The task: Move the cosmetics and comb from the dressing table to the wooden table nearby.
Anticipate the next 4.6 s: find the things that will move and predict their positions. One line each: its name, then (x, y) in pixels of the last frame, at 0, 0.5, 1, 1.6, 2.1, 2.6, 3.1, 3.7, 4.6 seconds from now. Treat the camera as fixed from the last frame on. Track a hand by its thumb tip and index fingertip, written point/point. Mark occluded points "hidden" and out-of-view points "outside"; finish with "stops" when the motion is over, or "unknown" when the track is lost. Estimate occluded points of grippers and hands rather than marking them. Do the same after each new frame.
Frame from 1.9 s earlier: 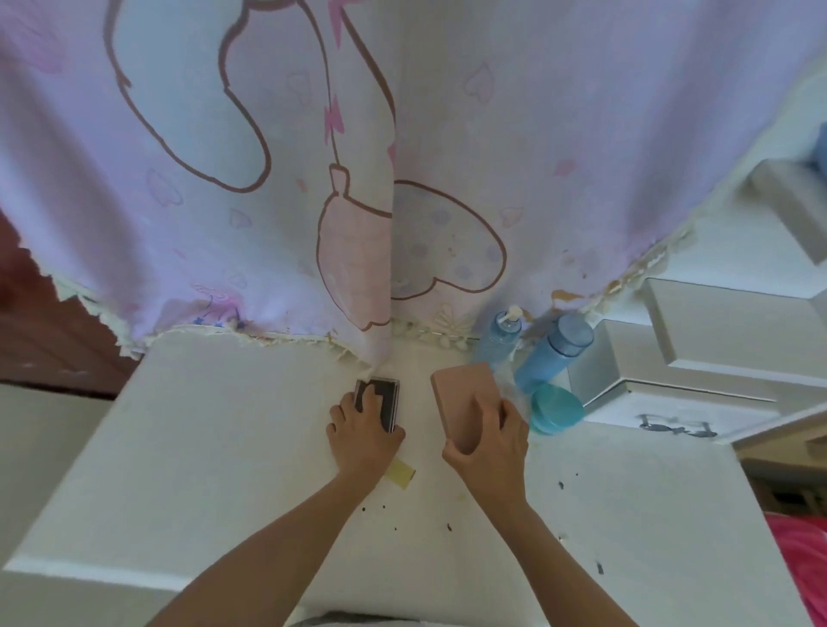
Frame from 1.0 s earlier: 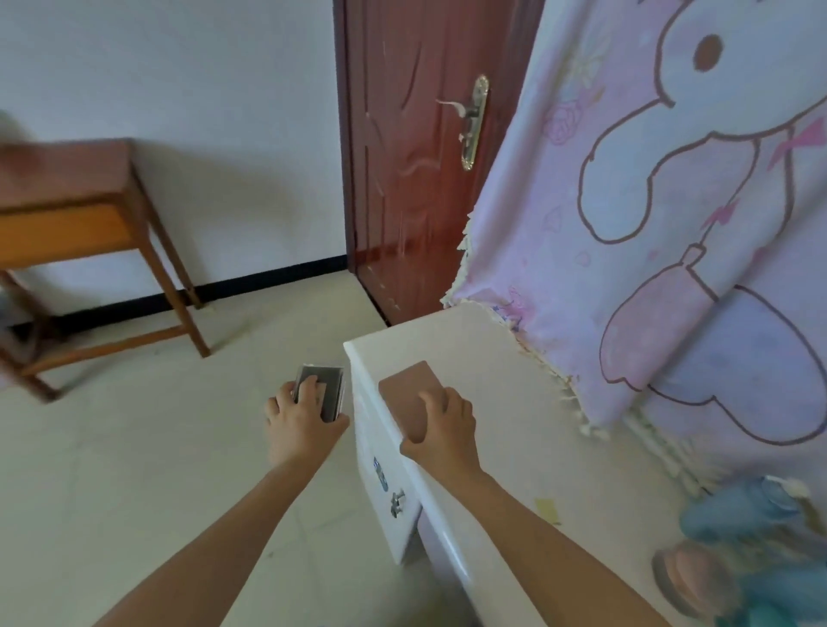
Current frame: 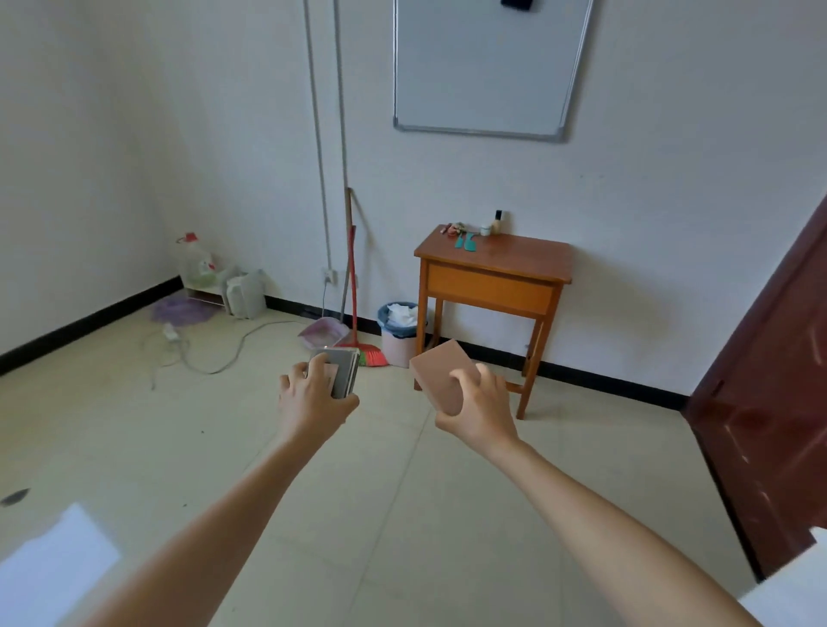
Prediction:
dark palette with clear case: (337, 372) (354, 282) (337, 279) (392, 258) (426, 242) (433, 243) (473, 236) (484, 240) (481, 238)
pink rectangular case: (446, 376) (426, 280) (392, 273) (426, 249) (461, 234) (461, 226) (488, 221) (504, 220) (495, 217)
left hand: (346, 397)/(321, 353) (365, 296)/(343, 268) (345, 286)/(328, 270) (396, 263)/(387, 253) (433, 245)/(423, 236) (440, 245)/(431, 239) (478, 238)/(472, 233) (492, 241)/(482, 235) (456, 243)/(452, 241)
right hand: (435, 411)/(451, 371) (417, 304)/(431, 275) (390, 296)/(399, 277) (424, 274)/(440, 263) (458, 253)/(470, 247) (458, 246)/(469, 242) (488, 245)/(501, 241) (499, 242)/(509, 239) (486, 240)/(497, 237)

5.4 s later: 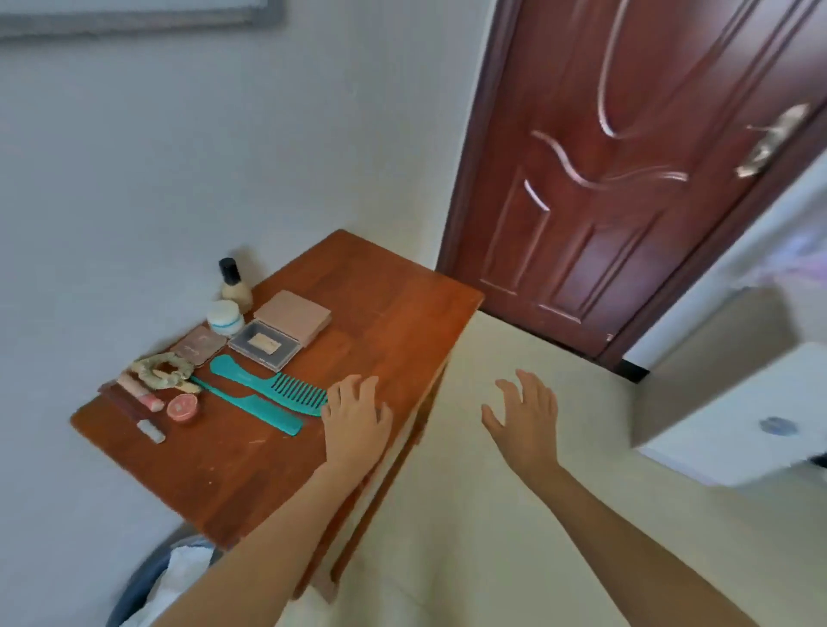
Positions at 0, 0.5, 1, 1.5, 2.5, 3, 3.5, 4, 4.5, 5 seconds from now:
left hand: (381, 398)/(372, 373) outside outside outside outside outside outside outside outside outside
right hand: (487, 409)/(500, 389) outside outside outside outside outside outside outside outside outside

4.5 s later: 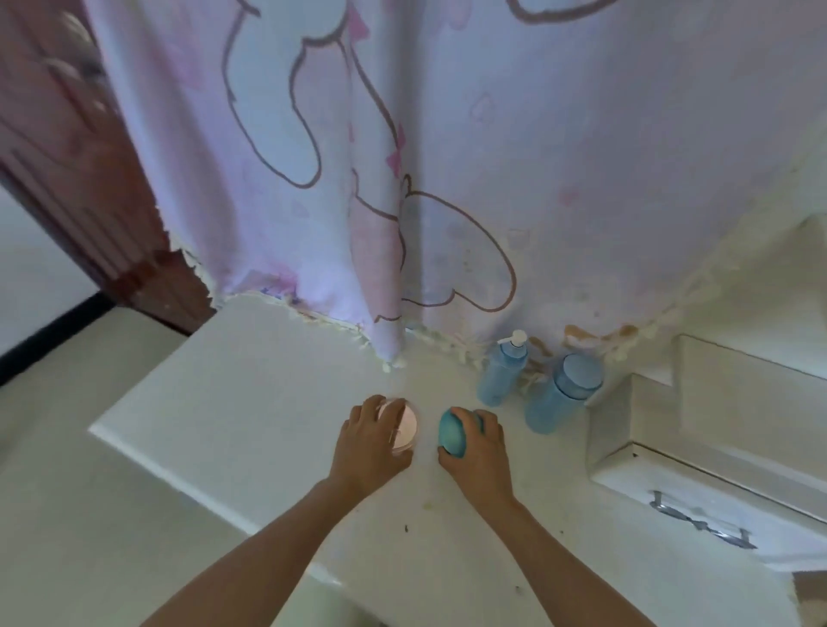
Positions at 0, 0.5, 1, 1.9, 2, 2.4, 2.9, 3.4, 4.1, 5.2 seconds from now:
round pink powder jar: (397, 425) outside outside outside outside hidden outside outside outside outside
round teal jar: (459, 433) (37, 572) outside outside outside outside outside outside outside outside
left hand: (408, 449)/(401, 397) outside outside unknown
right hand: (437, 449)/(448, 408) (15, 618)/(7, 555) outside outside outside outside outside outside outside outside

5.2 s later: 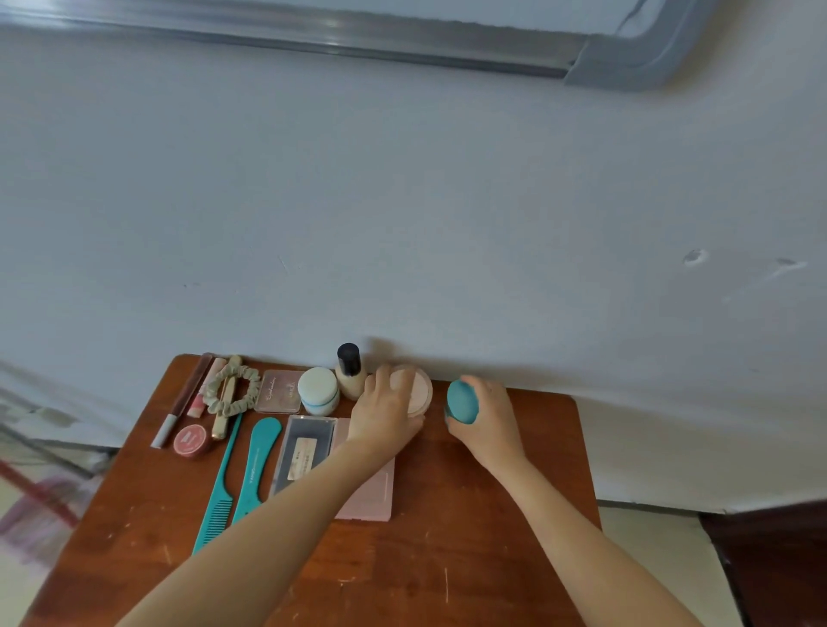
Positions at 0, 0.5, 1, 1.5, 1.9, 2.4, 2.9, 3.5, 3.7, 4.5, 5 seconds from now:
left hand: (417, 410)/(407, 370) (409, 420)/(404, 382) (391, 460)/(386, 414) (452, 515)/(461, 461) outside unknown
right hand: (443, 416)/(457, 377) (452, 419)/(475, 377) (470, 455)/(496, 409) (552, 563)/(596, 521) outside unknown

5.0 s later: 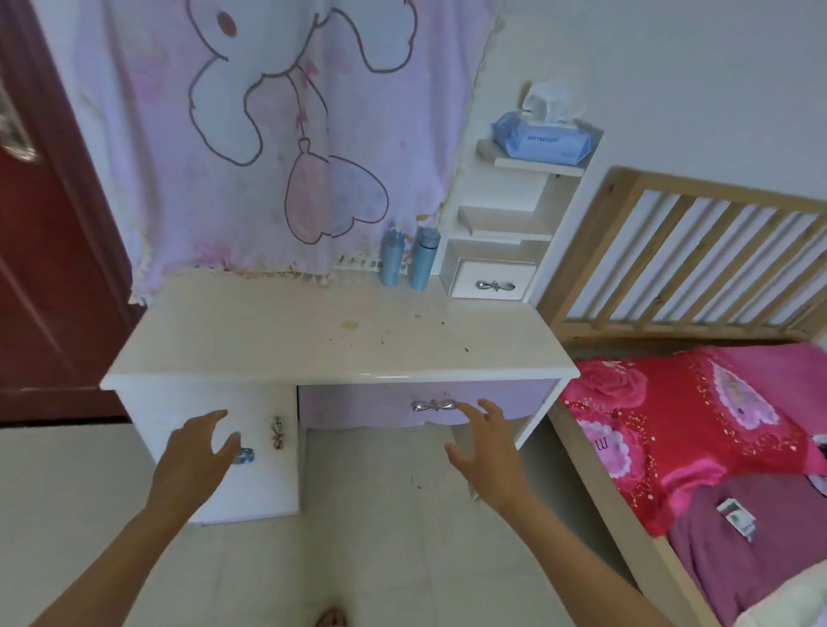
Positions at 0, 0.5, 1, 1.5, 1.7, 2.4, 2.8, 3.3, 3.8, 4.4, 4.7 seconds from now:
blue pump bottle: (392, 256) (392, 256) (392, 256) (392, 256) (394, 253) (390, 253) (358, 260) (291, 345) outside hidden hidden
blue capped bottle: (423, 259) (423, 259) (423, 259) (423, 259) (422, 256) (421, 260) (394, 260) (349, 308) (293, 571) hidden hidden
left hand: (235, 437)/(222, 415) (333, 313)/(322, 300) (375, 266)/(363, 254) (389, 248)/(374, 235) (398, 250)/(384, 238) (396, 253)/(386, 241) (366, 257)/(352, 249) (299, 335)/(271, 328) outside unknown
right hand: (444, 442)/(455, 400) (433, 332)/(439, 308) (440, 271)/(443, 253) (423, 251)/(430, 231) (417, 251)/(422, 232) (414, 254)/(418, 237) (389, 257)/(384, 236) (349, 310)/(329, 281) (293, 593)/(231, 563) unknown

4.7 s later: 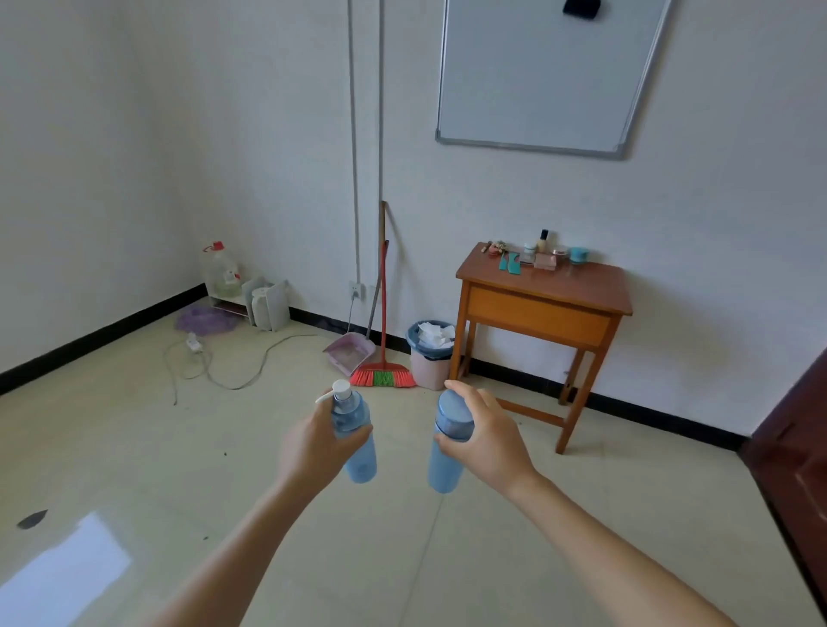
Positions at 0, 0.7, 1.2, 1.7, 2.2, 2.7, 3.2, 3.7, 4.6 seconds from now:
blue pump bottle: (354, 432) (341, 307) (413, 296) (465, 268) (510, 243) (567, 259) (585, 258) (597, 239) (597, 244)
blue capped bottle: (451, 440) (410, 325) (464, 313) (504, 287) (548, 259) (608, 264) (633, 265) (631, 251) (620, 247)
left hand: (362, 421)/(341, 400) (348, 301)/(340, 288) (420, 292)/(416, 283) (469, 269)/(464, 259) (513, 245)/(510, 234) (570, 259)/(567, 249) (588, 259)/(584, 249) (600, 240)/(596, 233) (603, 243)/(596, 236)
right hand: (433, 432)/(443, 379) (400, 315)/(411, 289) (456, 306)/(470, 286) (498, 280)/(510, 263) (542, 255)/(557, 241) (602, 260)/(619, 246) (627, 260)/(642, 248) (625, 250)/(639, 235) (615, 246)/(624, 230)

